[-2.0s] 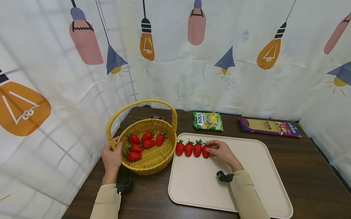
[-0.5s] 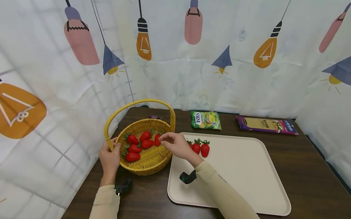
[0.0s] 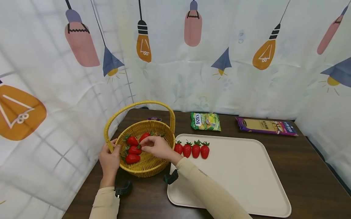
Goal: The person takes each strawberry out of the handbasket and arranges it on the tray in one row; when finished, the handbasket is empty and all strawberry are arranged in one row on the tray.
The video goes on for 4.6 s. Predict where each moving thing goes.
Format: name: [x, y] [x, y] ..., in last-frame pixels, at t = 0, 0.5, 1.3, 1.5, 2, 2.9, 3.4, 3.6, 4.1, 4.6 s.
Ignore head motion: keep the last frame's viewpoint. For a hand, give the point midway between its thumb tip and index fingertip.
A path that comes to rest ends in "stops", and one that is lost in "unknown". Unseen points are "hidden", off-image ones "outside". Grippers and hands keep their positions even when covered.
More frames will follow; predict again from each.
red strawberry with green leaves: [132, 159] [132, 159] [130, 162] [129, 163] [130, 165] [140, 159] [152, 154] [158, 150] [178, 145] [196, 142]
right hand: [135, 148] [128, 152] [123, 161] [123, 163] [123, 166] [129, 162] [142, 154] [148, 150] [170, 145] [188, 142]

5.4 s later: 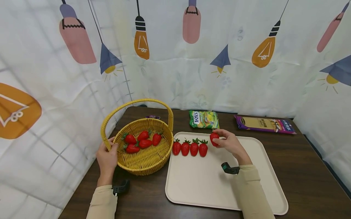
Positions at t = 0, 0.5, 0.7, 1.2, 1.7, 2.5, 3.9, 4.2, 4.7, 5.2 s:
red strawberry with green leaves: [214, 139] [216, 142] [215, 144] [214, 149] stops
right hand: [209, 136] [210, 140] [210, 142] [209, 147] [208, 149] [209, 146] [160, 135] [150, 135] [146, 129] [145, 132]

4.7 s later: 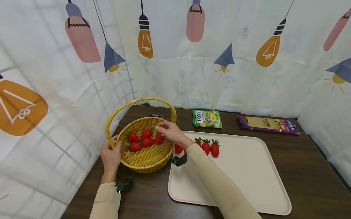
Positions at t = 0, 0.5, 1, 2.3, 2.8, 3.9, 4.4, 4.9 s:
red strawberry with green leaves: [159, 138] [158, 140] [157, 143] [153, 157] [151, 161] [161, 146] [183, 145] [207, 145]
right hand: [150, 128] [148, 131] [146, 138] [142, 154] [142, 162] [153, 148] [176, 145] [202, 145]

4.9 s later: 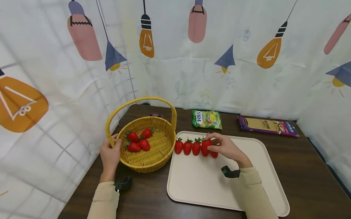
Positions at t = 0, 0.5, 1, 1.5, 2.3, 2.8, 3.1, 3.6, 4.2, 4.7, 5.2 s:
red strawberry with green leaves: [207, 145] [223, 142] [229, 145] [225, 151] stops
right hand: [201, 145] [219, 141] [224, 143] [220, 149] [219, 150] [224, 146] [227, 140] [217, 132] [179, 136] [151, 139] [138, 136]

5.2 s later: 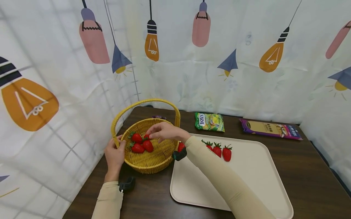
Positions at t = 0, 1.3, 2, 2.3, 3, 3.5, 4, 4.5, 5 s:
red strawberry with green leaves: [148, 146] [149, 147] [149, 154] [151, 160] [150, 163] [150, 158] [150, 155] [161, 152] [174, 152]
right hand: [142, 137] [140, 142] [139, 155] [140, 161] [142, 167] [140, 161] [140, 157] [153, 151] [167, 151]

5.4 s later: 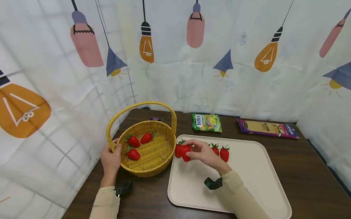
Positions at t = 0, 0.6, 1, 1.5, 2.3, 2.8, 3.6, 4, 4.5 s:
red strawberry with green leaves: [186, 153] [210, 144] [225, 142] [236, 146] [234, 155] stops
right hand: [180, 151] [206, 141] [221, 139] [232, 144] [230, 153] [229, 153] [235, 146] [228, 138] [196, 141]

